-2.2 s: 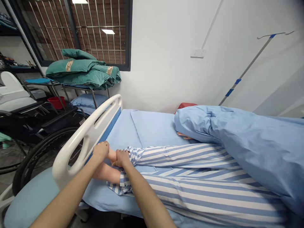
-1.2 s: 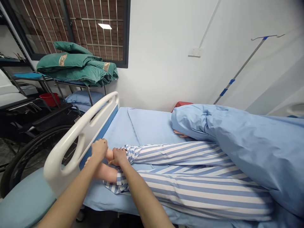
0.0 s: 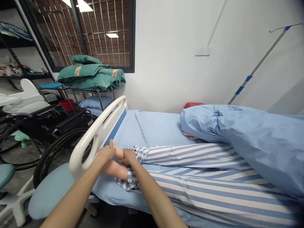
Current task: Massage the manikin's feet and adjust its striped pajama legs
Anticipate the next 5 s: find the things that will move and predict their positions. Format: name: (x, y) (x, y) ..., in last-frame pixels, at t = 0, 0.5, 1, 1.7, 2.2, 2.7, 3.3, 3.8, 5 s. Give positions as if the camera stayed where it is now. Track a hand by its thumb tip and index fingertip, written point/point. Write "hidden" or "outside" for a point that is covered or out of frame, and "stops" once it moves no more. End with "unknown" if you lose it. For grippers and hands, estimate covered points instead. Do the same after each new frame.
left hand: (112, 147)/(109, 142) (105, 158)/(101, 158) unknown
right hand: (118, 163)/(122, 152) (115, 174)/(116, 162) (117, 182)/(118, 167) stops

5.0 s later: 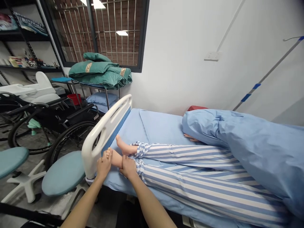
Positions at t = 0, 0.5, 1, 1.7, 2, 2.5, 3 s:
manikin's right foot: (123, 147) (123, 147) (120, 142) stops
left hand: (111, 152)/(108, 152) (103, 156)/(106, 154) unknown
right hand: (120, 170)/(123, 160) (124, 155)/(124, 150) (123, 154)/(125, 145) stops

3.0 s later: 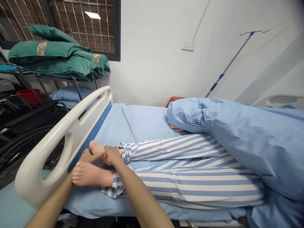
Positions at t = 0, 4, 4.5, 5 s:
manikin's right foot: (97, 149) (102, 155) stops
left hand: (81, 168)/(80, 163) (94, 176)/(90, 172) unknown
right hand: (102, 165)/(105, 150) (100, 190)/(104, 170) (100, 191)/(103, 170) (109, 179)/(107, 167)

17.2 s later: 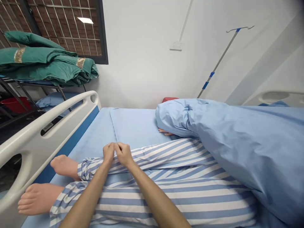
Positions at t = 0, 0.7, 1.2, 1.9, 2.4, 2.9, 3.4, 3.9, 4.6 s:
left hand: (115, 140)/(115, 146) (162, 136)/(162, 142) (148, 147)/(145, 156) (106, 172)/(104, 184) (174, 182)/(171, 195) (188, 186)/(184, 199) (99, 186)/(96, 197) (142, 181)/(140, 192) (213, 190)/(210, 202)
right hand: (117, 143)/(118, 152) (167, 135)/(168, 142) (174, 135)/(172, 140) (121, 180)/(121, 194) (196, 189)/(195, 202) (225, 186)/(220, 196) (139, 196)/(139, 212) (149, 184)/(148, 191) (221, 183)/(218, 193)

